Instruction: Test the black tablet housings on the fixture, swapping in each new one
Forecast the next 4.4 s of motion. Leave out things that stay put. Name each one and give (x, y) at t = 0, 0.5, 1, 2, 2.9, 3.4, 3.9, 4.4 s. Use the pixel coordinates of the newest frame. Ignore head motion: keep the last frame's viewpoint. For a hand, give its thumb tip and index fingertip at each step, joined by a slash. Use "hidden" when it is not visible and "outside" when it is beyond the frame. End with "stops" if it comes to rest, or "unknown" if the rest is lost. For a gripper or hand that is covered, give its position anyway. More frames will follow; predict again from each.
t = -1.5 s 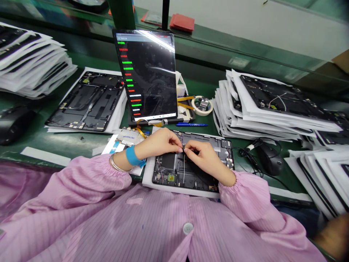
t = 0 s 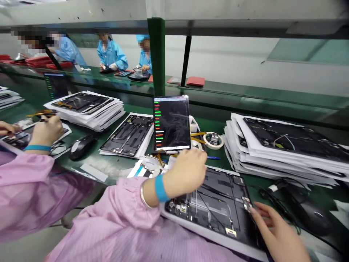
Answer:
black tablet housing with white sheet: (214, 204) (227, 215) (226, 215) (210, 204) (220, 211) (212, 208) stops
black cable with USB plug: (251, 210) hidden hidden (260, 213) (264, 217) (255, 210) (261, 221) (262, 221)
left hand: (201, 163)/(200, 156) (227, 170)/(218, 174) (224, 164)/(211, 170) (220, 180)/(210, 177) (221, 178)/(216, 170) (173, 120)/(169, 108) (226, 178)/(219, 177) (221, 178)/(215, 179)
right hand: (250, 209)/(252, 206) (298, 238)/(275, 210) (273, 260)/(260, 242) (261, 214)/(251, 208) (260, 217)/(255, 200) (254, 215)/(249, 203) (260, 223)/(252, 212) (268, 228)/(255, 215)

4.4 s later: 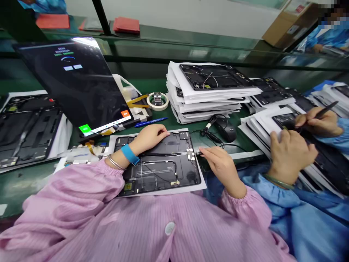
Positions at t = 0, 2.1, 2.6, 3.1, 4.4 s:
left hand: (170, 133)/(166, 136) (64, 108)/(62, 93) (169, 130)/(164, 131) (168, 129)/(164, 133) (167, 129)/(163, 134)

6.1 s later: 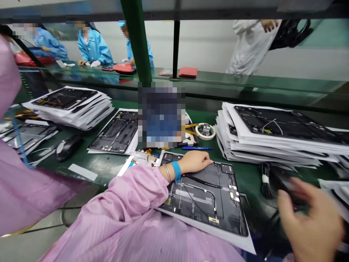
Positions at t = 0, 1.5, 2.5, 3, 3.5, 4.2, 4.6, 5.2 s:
blue pen: (196, 148) (196, 148) (196, 148) (196, 148) (196, 148) (196, 148) (195, 151) (286, 207)
left hand: (213, 162)/(208, 164) (212, 164)/(207, 166) (216, 165)/(211, 165) (215, 164)/(210, 164) (215, 164)/(209, 164) (215, 162)/(213, 158) (143, 132)/(142, 126) (168, 146)/(164, 139)

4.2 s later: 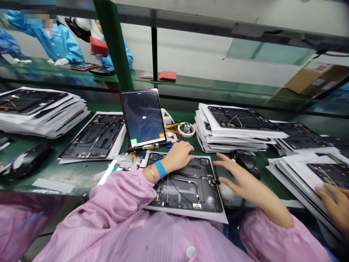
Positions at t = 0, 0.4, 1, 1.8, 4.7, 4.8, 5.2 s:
blue pen: (170, 146) (177, 147) (244, 177) (229, 169) (180, 151) stops
left hand: (194, 154)/(193, 151) (125, 133)/(123, 127) (151, 143)/(147, 138) (130, 140)/(119, 137) outside outside outside
right hand: (217, 173)/(212, 165) (187, 147)/(187, 148) (221, 170)/(222, 170) (213, 167)/(214, 169) (187, 154)/(188, 153) stops

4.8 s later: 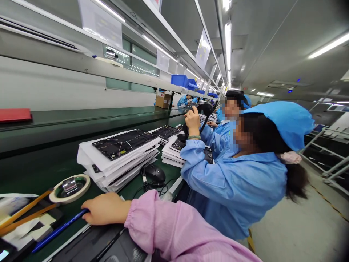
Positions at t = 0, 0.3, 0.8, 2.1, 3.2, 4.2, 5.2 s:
black tablet housing with white sheet: (101, 246) (101, 246) (101, 246) outside (43, 187) hidden hidden
blue pen: (60, 230) (60, 230) (60, 229) (63, 216) stops
right hand: (81, 220)/(85, 213) (80, 220)/(83, 213) (78, 222)/(81, 212) (61, 245)/(74, 235) (65, 190)/(84, 182) (110, 218)/(111, 212) unknown

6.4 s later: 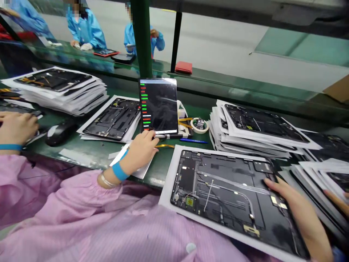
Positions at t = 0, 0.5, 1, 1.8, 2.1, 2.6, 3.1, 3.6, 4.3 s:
black tablet housing with white sheet: (232, 196) (191, 176) (189, 176) (189, 176) (189, 176) (189, 176) (189, 176) (202, 180) (200, 183)
orange flex ribbon cable: (165, 146) (155, 144) (146, 142) (147, 144) (148, 145) (168, 158) (168, 158) hidden hidden
left hand: (158, 148)/(160, 143) (177, 147)/(177, 148) (176, 157)/(176, 159) (176, 158)/(179, 160) (179, 160)/(180, 161) (178, 137)/(180, 129) (178, 128)/(177, 118) (210, 149)/(200, 151) (208, 136)/(191, 143)
right hand: (261, 182)/(265, 179) (224, 162)/(225, 156) (180, 165)/(182, 164) (183, 160)/(183, 162) (184, 160)/(184, 163) (184, 160)/(185, 161) (222, 178)/(222, 175) (245, 191)/(237, 191) (237, 210)/(232, 196)

